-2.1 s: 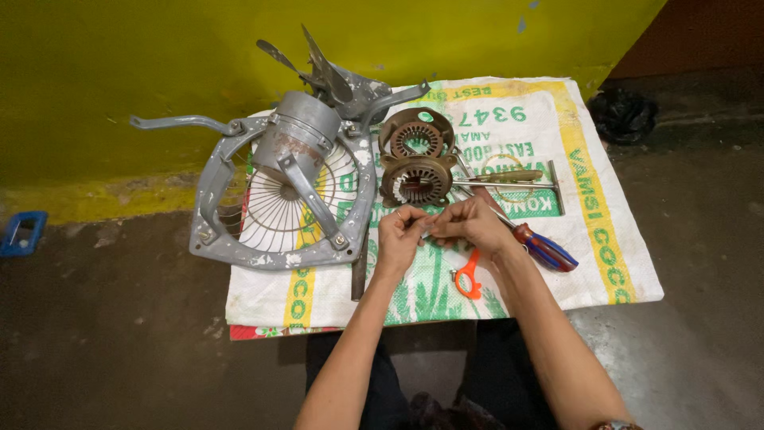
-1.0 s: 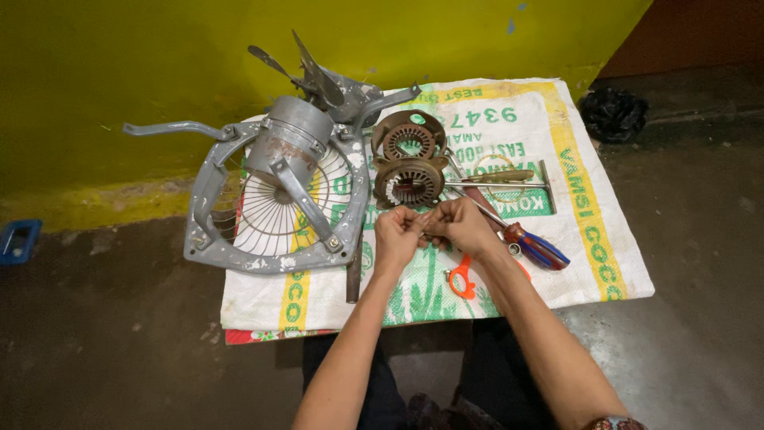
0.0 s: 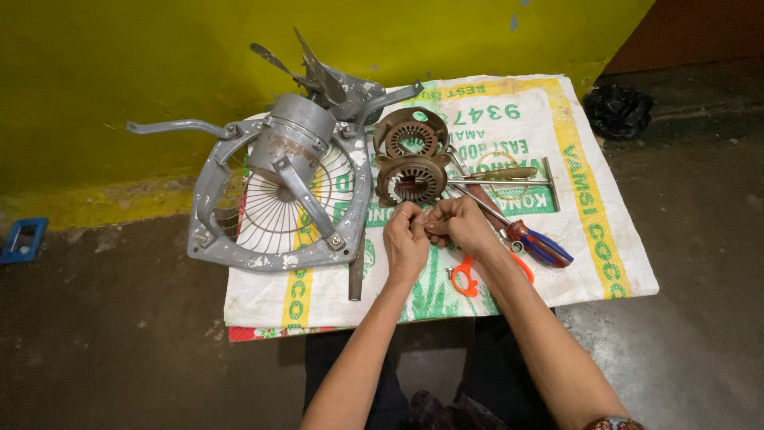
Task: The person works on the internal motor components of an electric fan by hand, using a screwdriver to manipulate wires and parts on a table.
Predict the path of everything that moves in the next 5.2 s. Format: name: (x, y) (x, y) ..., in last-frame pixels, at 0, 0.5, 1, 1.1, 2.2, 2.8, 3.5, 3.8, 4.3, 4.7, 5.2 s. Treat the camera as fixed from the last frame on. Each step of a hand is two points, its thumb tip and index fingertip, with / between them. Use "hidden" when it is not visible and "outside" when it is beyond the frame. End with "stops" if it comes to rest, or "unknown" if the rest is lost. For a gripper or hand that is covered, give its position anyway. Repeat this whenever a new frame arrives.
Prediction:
olive-handled knife: (506, 173) (506, 173) (506, 173) (506, 173) (479, 175) (456, 215) (467, 193) stops
left hand: (420, 213)/(419, 218) (425, 216)/(423, 218) (416, 215)/(414, 221) (418, 215)/(415, 221) (427, 217)/(421, 218) (413, 211)/(409, 212) (414, 244)/(425, 222) stops
right hand: (427, 221)/(431, 228) (425, 226)/(424, 232) (424, 225)/(429, 233) (423, 225)/(429, 233) (486, 170)/(479, 164) (460, 199)/(444, 187) (450, 201)/(446, 205) (444, 202)/(444, 202) (441, 208)/(445, 204) stops

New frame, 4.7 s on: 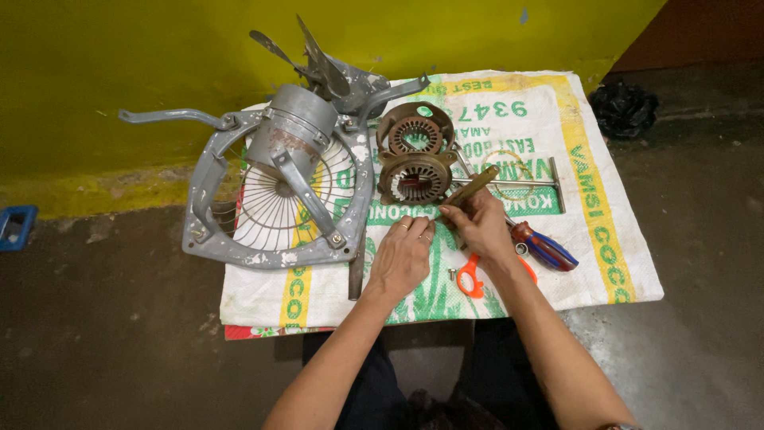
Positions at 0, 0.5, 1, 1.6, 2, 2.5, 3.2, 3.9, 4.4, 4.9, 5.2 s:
olive-handled knife: (468, 190) (471, 189) (468, 190) (466, 191) (466, 190) (465, 190) (470, 191) (473, 204) (472, 209) stops
left hand: (423, 244)/(430, 226) (423, 246)/(430, 225) (426, 241)/(428, 236) (428, 238)/(429, 234) (427, 240)/(428, 234) (425, 242)/(428, 231) (420, 238)/(428, 226) (427, 227)/(426, 220) (421, 223)/(428, 209) stops
right hand: (446, 208)/(451, 199) (445, 207)/(449, 202) (443, 209)/(448, 201) (441, 207)/(450, 196) (442, 205)/(452, 192) (443, 206)/(448, 200) (443, 203)/(448, 198) (444, 213)/(448, 210) stops

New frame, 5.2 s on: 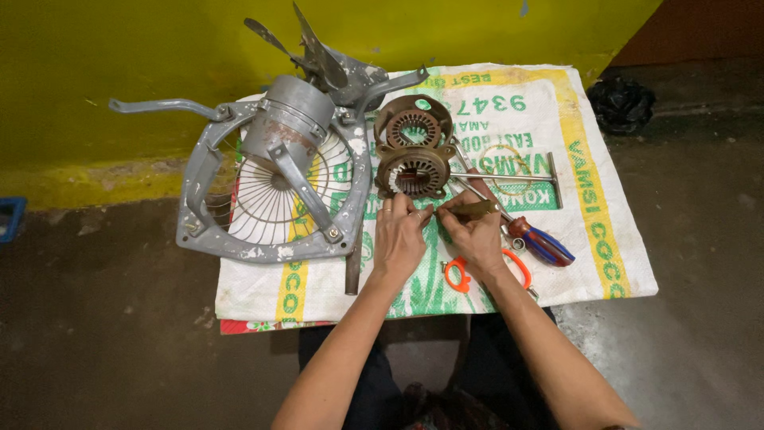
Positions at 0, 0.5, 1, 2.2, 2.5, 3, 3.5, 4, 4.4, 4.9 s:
olive-handled knife: (468, 209) (472, 207) (469, 209) (470, 179) (483, 181) stops
left hand: (416, 220)/(430, 208) (422, 217)/(428, 215) (418, 219)/(429, 210) (427, 228)/(428, 212) (418, 214)/(417, 212) (418, 206)/(414, 202) (421, 210)/(420, 210) stops
right hand: (441, 213)/(445, 212) (443, 211)/(445, 212) (442, 212)/(445, 213) (461, 199)/(475, 194) (443, 219)/(444, 206) (439, 212)/(436, 209) (426, 228)/(431, 210) stops

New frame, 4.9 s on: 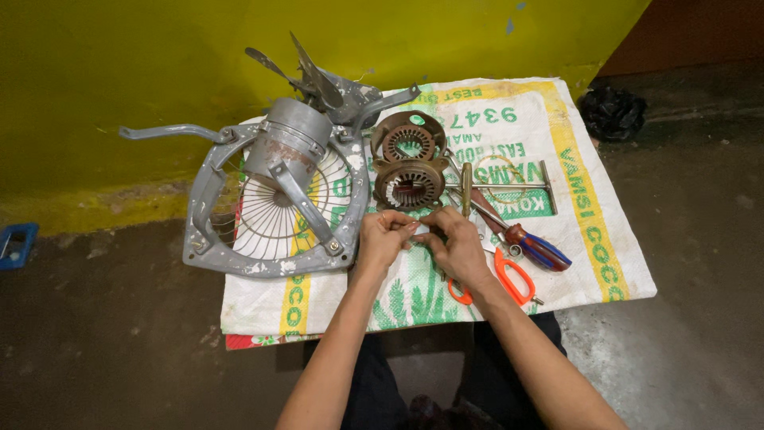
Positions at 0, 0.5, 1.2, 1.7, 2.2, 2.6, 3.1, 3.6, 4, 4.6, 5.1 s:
right hand: (421, 237)/(423, 223) (420, 239)/(424, 225) (423, 239)/(424, 227) (426, 232)/(424, 228) (424, 232)/(426, 226) (424, 227)/(426, 218) (426, 224)/(431, 226) (427, 226)/(434, 226) (430, 225)/(429, 227) (431, 223)/(432, 226) (431, 230)/(429, 226)

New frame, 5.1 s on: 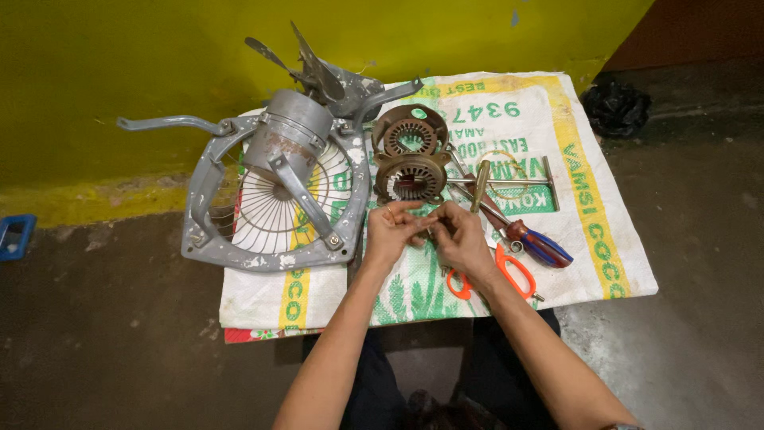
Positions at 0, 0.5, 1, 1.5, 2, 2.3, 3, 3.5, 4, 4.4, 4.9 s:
brown motor stator with white slot liners: (412, 180) (412, 180) (412, 180) (412, 180) (412, 180) (412, 180) (412, 180) (426, 180) (434, 175) stops
small white insulation paper piece: (429, 225) (429, 222) (426, 222) (425, 219) (415, 212) (418, 220) (419, 213) (419, 208) (428, 200) hidden hidden
left hand: (425, 221)/(422, 207) (427, 216)/(426, 215) (426, 219)/(425, 213) (423, 215)/(423, 214) (412, 210)/(412, 208) (415, 216)/(414, 212) (417, 209)/(421, 208) (448, 171)/(436, 147) (447, 162)/(418, 158) (456, 169)/(423, 159) (459, 170)/(425, 162)
right hand: (435, 225)/(432, 222) (425, 229)/(424, 218) (427, 227)/(428, 218) (426, 227)/(432, 204) (417, 225)/(418, 218) (415, 227)/(418, 220) (423, 218)/(424, 216) (422, 212)/(424, 209) (436, 209)/(435, 205) stops

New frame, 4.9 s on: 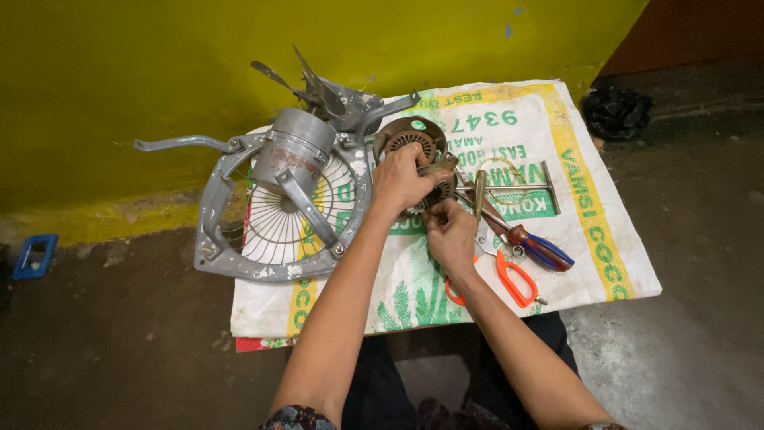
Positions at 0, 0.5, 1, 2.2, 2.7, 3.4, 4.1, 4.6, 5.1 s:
left hand: (451, 177)/(418, 171) (451, 176)/(420, 168) (452, 177)/(419, 169) (452, 175)/(419, 167) (451, 175)/(418, 166) (450, 176)/(418, 167) (411, 217)/(406, 169) (418, 214)/(410, 182) (420, 214)/(413, 185)

